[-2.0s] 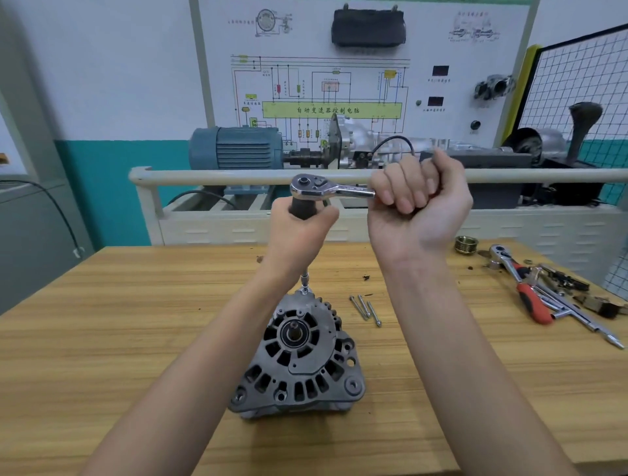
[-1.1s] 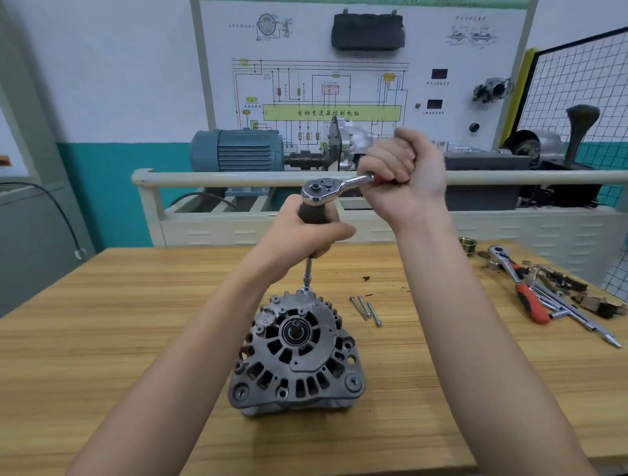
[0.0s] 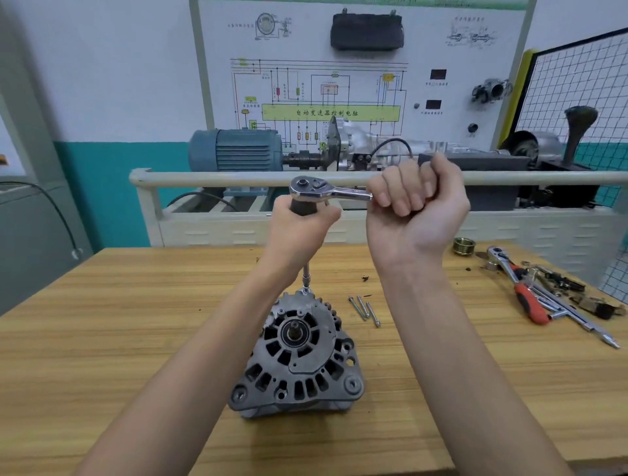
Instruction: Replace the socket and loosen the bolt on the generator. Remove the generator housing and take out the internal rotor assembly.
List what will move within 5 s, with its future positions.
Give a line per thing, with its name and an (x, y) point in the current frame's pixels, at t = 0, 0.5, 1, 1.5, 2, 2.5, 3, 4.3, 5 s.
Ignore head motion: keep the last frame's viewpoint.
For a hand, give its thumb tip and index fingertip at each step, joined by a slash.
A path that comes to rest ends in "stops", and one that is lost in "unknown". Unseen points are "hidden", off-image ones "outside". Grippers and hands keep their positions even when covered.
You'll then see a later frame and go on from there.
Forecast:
red-handled ratchet with black-grip socket extension: (337, 191) (341, 190) (342, 159) (289, 176) (283, 256) (285, 271) (282, 271) (440, 271) (413, 324)
long silver bolt: hidden hidden (306, 289) (306, 289) (304, 286) (303, 283) (358, 294) hidden (352, 309)
left hand: (334, 213)/(319, 227) (344, 217)/(320, 227) (340, 184)/(315, 197) (286, 196)/(273, 212) (281, 273)/(260, 283) (280, 282)/(267, 293) (276, 284)/(263, 295) (420, 271)/(417, 274) (390, 328)/(388, 323)
right hand: (421, 153)/(431, 194) (409, 148)/(426, 182) (433, 110)/(450, 154) (341, 167)/(333, 164) (286, 285)/(292, 282) (303, 264)/(301, 262) (362, 299)/(363, 292) (444, 291)/(450, 285) (428, 334)/(423, 324)

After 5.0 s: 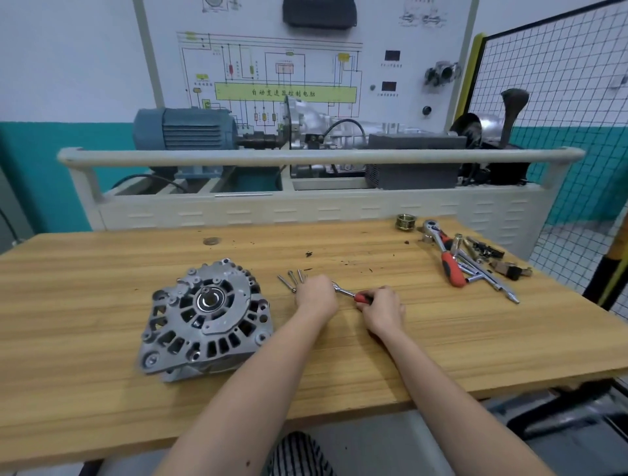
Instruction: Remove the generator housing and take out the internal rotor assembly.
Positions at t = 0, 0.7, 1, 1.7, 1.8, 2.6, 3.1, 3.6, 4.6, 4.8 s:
generator body with rotor: (207, 318) (212, 316) (210, 303) (227, 294) (226, 294) (212, 294) (211, 294) (222, 284) (203, 289) (199, 285)
gray slotted generator housing cover: hidden (211, 366) (211, 350) (228, 337) (228, 336) (237, 328) (237, 330) (254, 304) (235, 283) (232, 283)
black stator ring with copper windings: hidden hidden hidden hidden hidden hidden hidden (255, 276) (221, 284) (217, 281)
left hand: (320, 295)/(320, 292) (186, 296)/(187, 299) (186, 281)/(195, 281) (196, 250)/(199, 244) (211, 243)/(201, 245) (215, 261)/(207, 239) (206, 261)/(204, 239) (211, 255)/(212, 237) (189, 283)/(185, 247) (175, 259)/(181, 243)
right hand: (358, 300)/(356, 292) (206, 285)/(221, 253) (216, 272)/(226, 247) (271, 300)/(276, 288) (276, 301)/(279, 289) (251, 257)/(227, 265) (248, 259)/(244, 264) (262, 245)/(260, 244) (218, 250)/(223, 243) (213, 249)/(217, 240)

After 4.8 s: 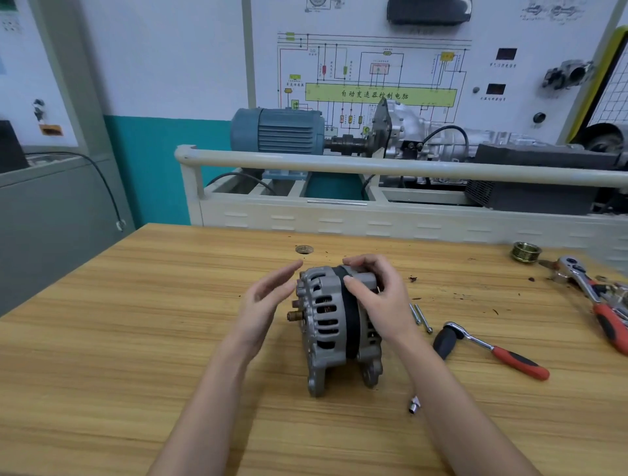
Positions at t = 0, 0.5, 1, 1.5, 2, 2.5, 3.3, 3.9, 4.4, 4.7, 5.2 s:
generator body with rotor: (332, 319) (337, 322) (338, 321) (336, 317) (335, 318) (333, 316) (329, 314) (311, 308) (307, 309) (306, 315) (306, 318)
gray slotted generator housing cover: (368, 322) (371, 324) (371, 323) (370, 317) (369, 317) (370, 316) (362, 315) (343, 313) (337, 319) stops
black stator ring with copper windings: (350, 316) (352, 319) (351, 318) (350, 313) (350, 315) (351, 313) (340, 312) (314, 304) (311, 310) (312, 315) (311, 316)
left hand: (304, 284)/(305, 262) (354, 274)/(344, 266) (342, 272)/(346, 266) (329, 259)/(333, 258) (297, 275)/(322, 286) (303, 266)/(313, 264) (343, 277)/(338, 261) (331, 272)/(334, 261) (323, 263)/(316, 250) (318, 257)/(315, 248) (316, 257)/(319, 248)
right hand: (345, 277)/(349, 266) (342, 277)/(340, 266) (343, 282)/(350, 266) (371, 261)/(353, 258) (376, 265)/(349, 270) (367, 280)/(354, 260) (370, 345)/(361, 273) (362, 334)/(360, 275) (312, 281)/(320, 266) (319, 279)/(326, 269) (318, 282)/(327, 276)

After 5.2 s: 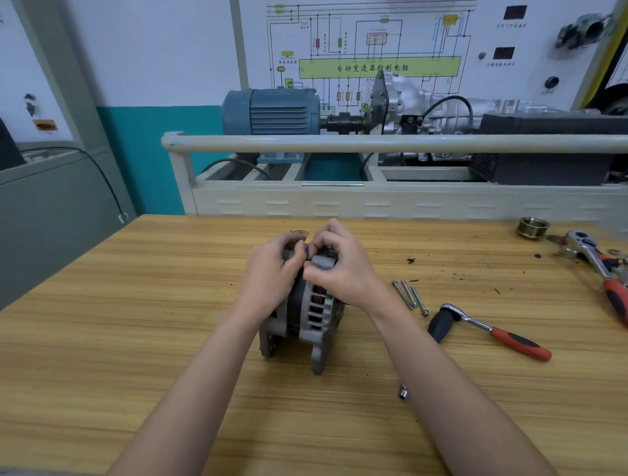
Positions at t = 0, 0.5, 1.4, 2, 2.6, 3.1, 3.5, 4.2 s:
generator body with rotor: (291, 304) (297, 300) (322, 284) (331, 277) (334, 295) (333, 303) (336, 305) (340, 304)
gray slotted generator housing cover: (322, 309) (327, 300) (334, 300) (336, 303) (336, 333) (334, 357) (336, 360) (339, 359)
black stator ring with copper windings: (296, 302) (301, 293) (315, 256) (333, 274) (334, 313) (334, 349) (336, 353) (339, 352)
left hand: (300, 241)/(304, 231) (291, 242)/(279, 238) (288, 241)/(294, 261) (311, 253)/(304, 258) (303, 245)/(292, 259) (308, 275)/(306, 273) (312, 278)/(308, 270) (307, 266)/(307, 274)
right hand: (302, 267)/(311, 260) (329, 231)/(320, 239) (348, 243)/(349, 256) (346, 259)/(355, 246) (367, 252)/(372, 255) (362, 276)/(367, 244) (367, 278)/(373, 245) (366, 262)/(360, 271)

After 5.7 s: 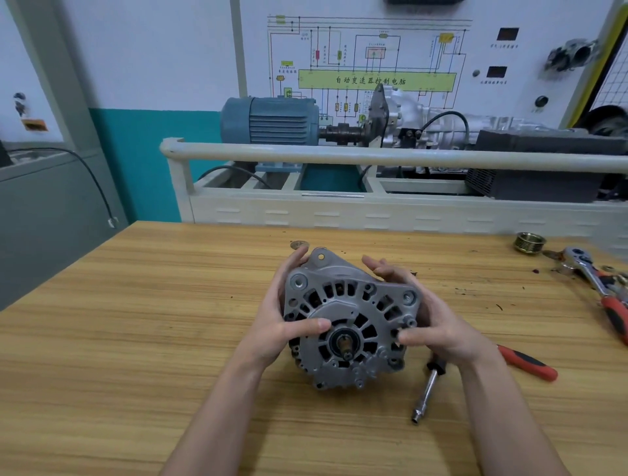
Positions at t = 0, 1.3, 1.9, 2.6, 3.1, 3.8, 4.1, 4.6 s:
generator body with rotor: (348, 326) (346, 359) (346, 358) (339, 345) (341, 343) (336, 370) stops
gray slotted generator housing cover: (334, 265) (348, 295) (355, 300) (345, 301) (344, 301) (338, 315) (348, 304) (355, 301)
black stator ring with copper windings: hidden (353, 321) (355, 330) (337, 331) (341, 332) (331, 361) stops
left hand: (339, 329)/(312, 252) (332, 252)/(310, 284) (330, 267)/(315, 283) (309, 291)/(313, 279) (309, 293)/(315, 297) (286, 295)/(306, 286) (288, 281)/(309, 267) (304, 281)/(320, 288)
right hand: (393, 332)/(371, 276) (375, 288)/(366, 303) (383, 293)/(389, 310) (376, 300)/(377, 295) (370, 274)/(365, 287) (387, 299)/(368, 286) (403, 291)/(378, 272) (406, 294)/(392, 267)

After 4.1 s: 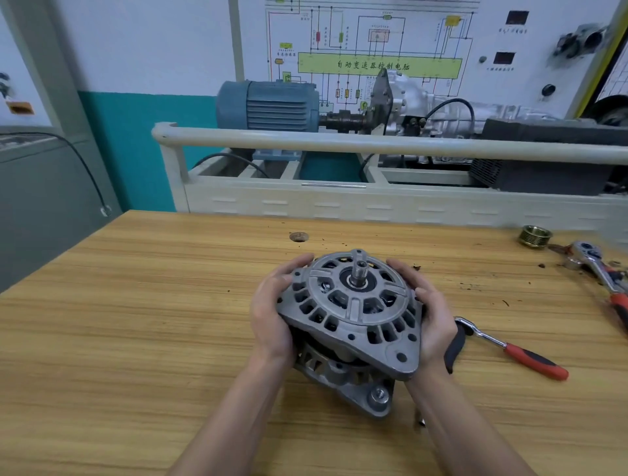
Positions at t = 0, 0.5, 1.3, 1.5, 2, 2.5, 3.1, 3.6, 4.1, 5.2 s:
gray slotted generator housing cover: (353, 302) (361, 299) (345, 309) (349, 308) (326, 173) (267, 271) (255, 289) (253, 302) stops
black stator ring with copper windings: (336, 357) (336, 357) (336, 357) (336, 357) (336, 357) (336, 357) (336, 357) (345, 362) (357, 357) (358, 342)
left hand: (289, 278)/(311, 262) (306, 277)/(324, 285) (283, 268)/(316, 253) (286, 262)/(318, 246) (276, 168)/(267, 149) (255, 293)/(253, 266) (274, 328)/(272, 296) (326, 396)/(313, 283) (365, 400)/(319, 280) (347, 390)/(329, 287)
right hand: (411, 289)/(384, 267) (415, 292)/(400, 263) (381, 281)/(388, 266) (391, 278)/(398, 262) (373, 159)/(385, 99) (314, 258)/(295, 245) (337, 256)/(317, 263) (361, 402)/(350, 276) (360, 393)/(352, 287) (359, 386)/(369, 291)

